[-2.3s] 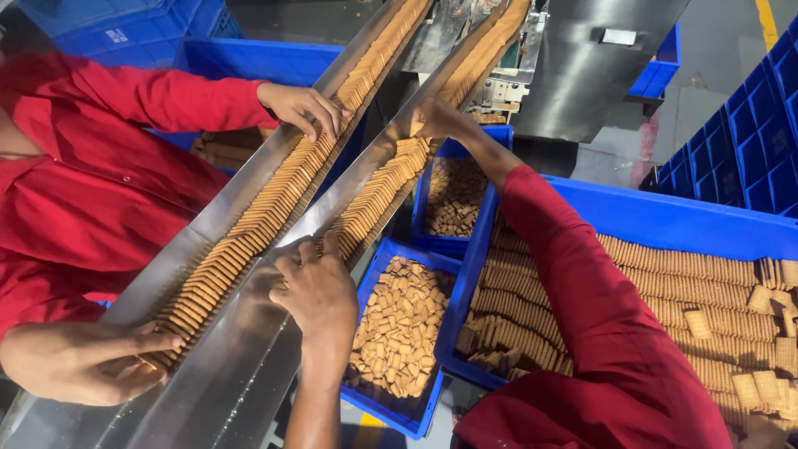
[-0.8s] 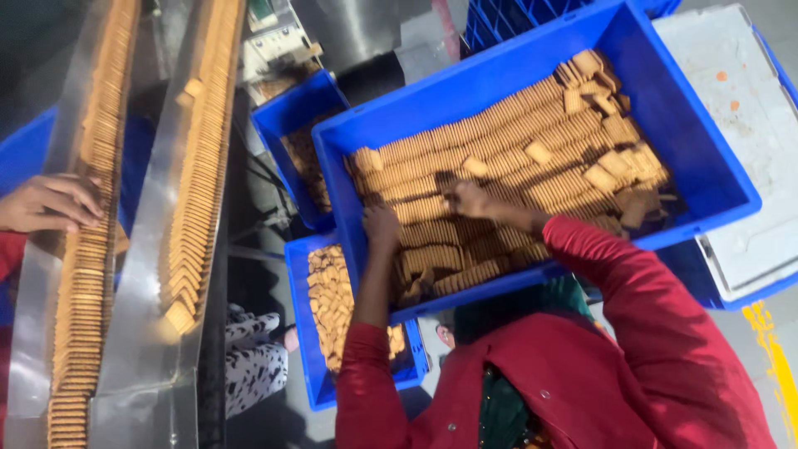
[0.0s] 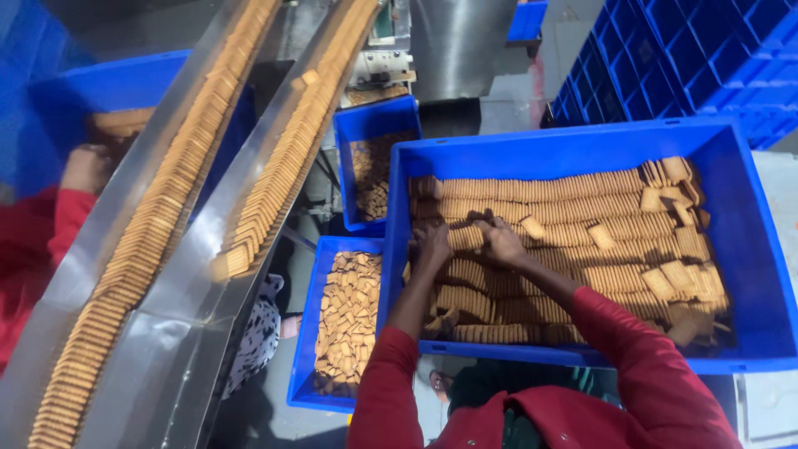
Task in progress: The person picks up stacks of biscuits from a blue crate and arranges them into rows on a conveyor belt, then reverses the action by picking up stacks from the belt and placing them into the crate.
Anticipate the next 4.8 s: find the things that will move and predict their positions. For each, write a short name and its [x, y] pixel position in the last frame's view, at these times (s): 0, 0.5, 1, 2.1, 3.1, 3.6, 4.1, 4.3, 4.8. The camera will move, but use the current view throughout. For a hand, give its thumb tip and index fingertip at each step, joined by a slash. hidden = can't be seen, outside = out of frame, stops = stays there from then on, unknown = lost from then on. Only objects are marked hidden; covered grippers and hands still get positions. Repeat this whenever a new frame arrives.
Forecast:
short stack of golden biscuits: [464, 237] [386, 176] [186, 345] [200, 368] hidden hidden hidden hidden hidden
left hand: [455, 247]/[450, 226] [357, 212]/[344, 183] [170, 403]/[133, 376] [207, 403]/[164, 409] [262, 346]/[232, 341] [515, 271]/[509, 253] [498, 278]/[490, 266] [501, 278]/[496, 261] [516, 285]/[507, 263]
right hand: [472, 255]/[476, 220] [408, 197]/[388, 163] [217, 249]/[184, 254] [319, 98]/[306, 89] [465, 89]/[451, 56] [709, 290]/[695, 268] [620, 276]/[637, 250] [621, 275]/[633, 251] [644, 246]/[649, 232]

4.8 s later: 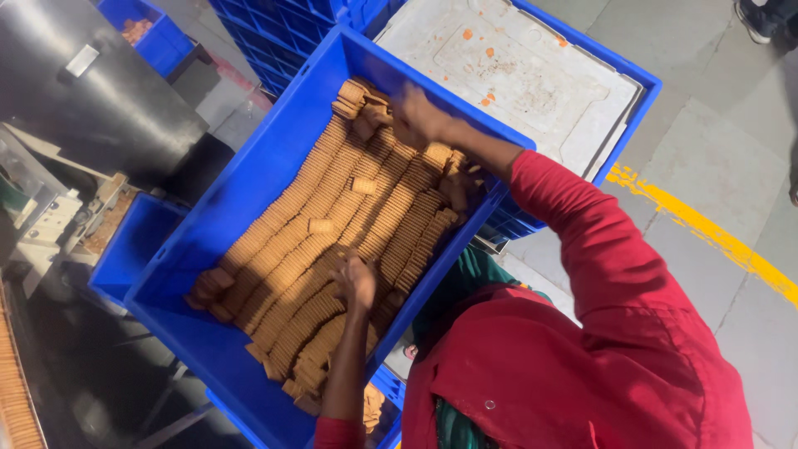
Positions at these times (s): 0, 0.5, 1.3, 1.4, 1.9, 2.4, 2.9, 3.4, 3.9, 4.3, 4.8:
long stack of golden biscuits: [389, 215] [383, 229] [376, 228] [382, 232] [381, 229] [407, 215] [263, 248] outside outside outside hidden
left hand: [372, 261]/[352, 252] [374, 263]/[351, 256] [382, 263]/[355, 254] [388, 262]/[359, 252] [385, 259]/[358, 245] [400, 255]/[379, 238] [246, 331]/[215, 313] outside outside outside [286, 341]/[274, 333]
right hand: [412, 147]/[405, 135] [403, 210]/[390, 188] [393, 212]/[375, 196] [397, 214]/[376, 199] [402, 221]/[375, 192] [428, 209]/[402, 185] [309, 226]/[265, 204] outside outside outside [324, 272]/[331, 270]

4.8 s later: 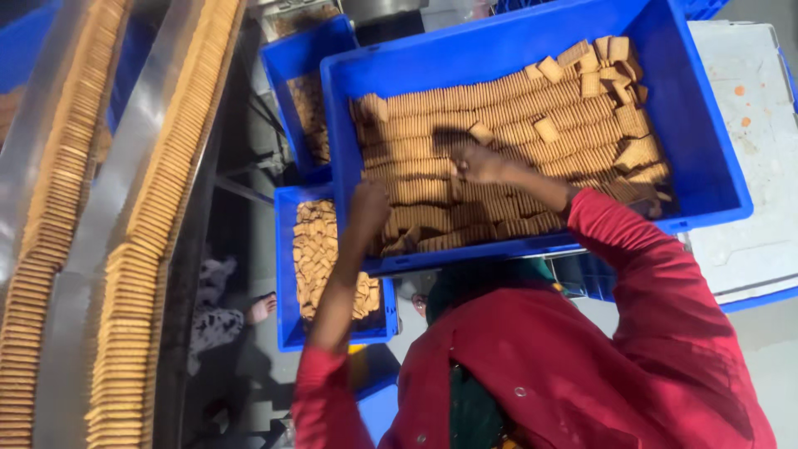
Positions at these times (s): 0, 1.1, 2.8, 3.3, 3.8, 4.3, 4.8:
short stack of golden biscuits: [418, 191] [397, 145] hidden hidden hidden hidden hidden
left hand: [390, 194]/[385, 182] [360, 147]/[337, 135] [217, 388]/[202, 371] [490, 210]/[487, 195] [546, 214]/[545, 202] [608, 205]/[618, 188] [515, 187]/[509, 185]
right hand: [457, 172]/[459, 175] [406, 151]/[401, 121] [364, 231]/[331, 213] [725, 203]/[720, 192] [629, 201]/[629, 191] [639, 202]/[639, 197] [608, 207]/[618, 202]

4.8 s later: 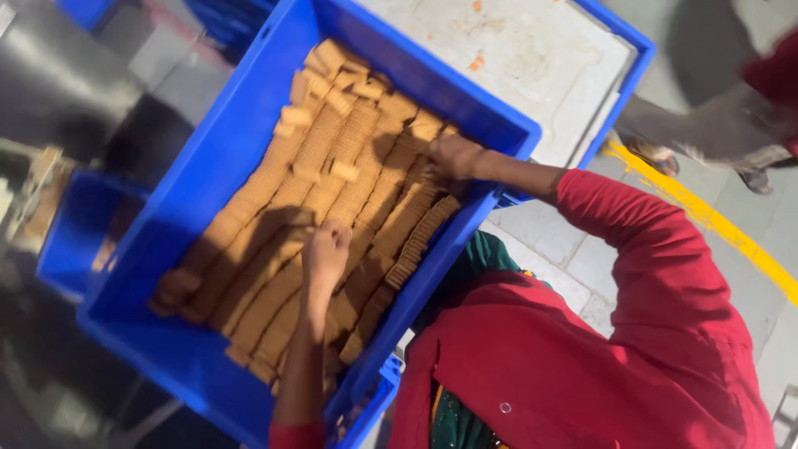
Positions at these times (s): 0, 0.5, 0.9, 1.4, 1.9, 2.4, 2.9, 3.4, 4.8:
long stack of golden biscuits: [399, 224] [399, 224] [389, 223] [384, 226] [380, 223] [379, 214] [259, 251] outside outside
left hand: [347, 231]/[344, 231] [352, 290]/[343, 282] [361, 263]/[349, 261] [376, 260]/[353, 248] [376, 259]/[347, 240] [375, 251]/[349, 229] [222, 328]/[199, 311] outside outside
right hand: [433, 173]/[438, 161] [420, 169]/[407, 160] [411, 201]/[401, 186] [408, 210]/[395, 193] [404, 210]/[386, 191] [416, 209]/[389, 183] [317, 213]/[274, 192] outside outside

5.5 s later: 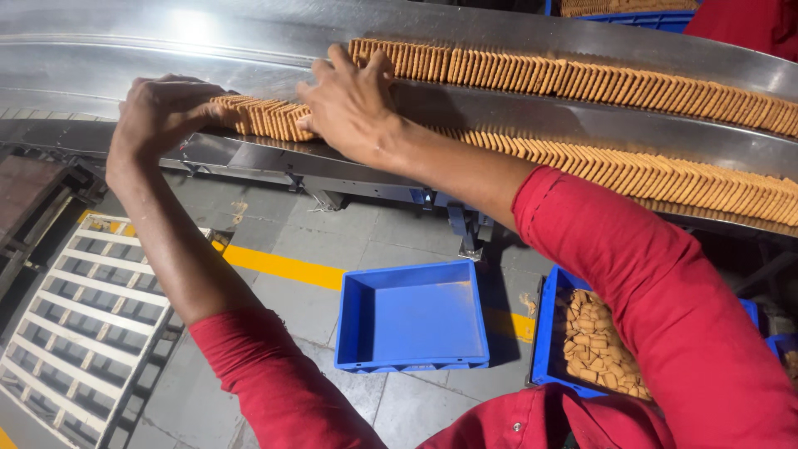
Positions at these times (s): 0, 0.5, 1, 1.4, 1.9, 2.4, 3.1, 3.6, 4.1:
long stack of golden biscuits: [264, 117] [225, 114] [236, 113] [236, 114] [238, 130] hidden hidden hidden hidden
left hand: [224, 116]/[218, 95] [190, 92]/[172, 94] [176, 70]/[164, 82] [131, 57]/[138, 56] [164, 71]/[180, 79] [637, 265]/[649, 244] outside outside outside
right hand: [298, 131]/[318, 96] [266, 133]/[297, 100] [324, 112]/[323, 128] [321, 110]/[305, 100] [334, 214]/[296, 138] outside outside outside outside

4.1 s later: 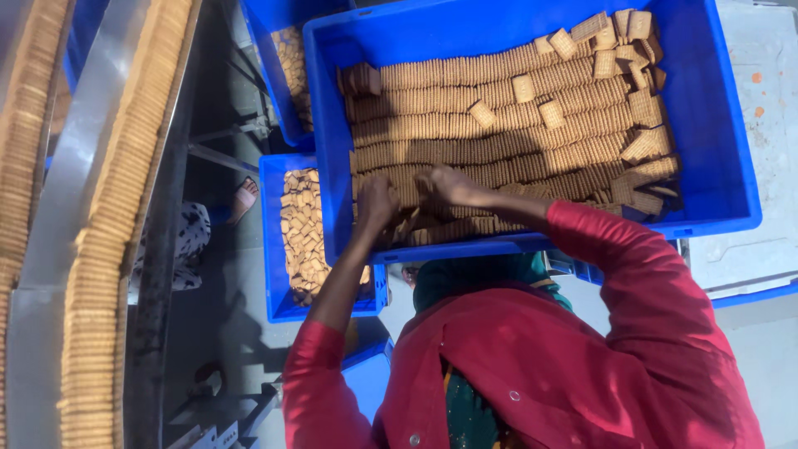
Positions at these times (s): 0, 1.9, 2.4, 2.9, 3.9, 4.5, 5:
short stack of golden biscuits: [407, 193] hidden outside hidden hidden hidden hidden
small bunch of golden biscuits: hidden hidden hidden hidden [515, 213] [530, 182] [299, 195]
left hand: [394, 194]/[389, 188] outside outside [39, 241]/outside [502, 216]/[491, 209] [538, 201]/[535, 180] [320, 216]/[286, 186]

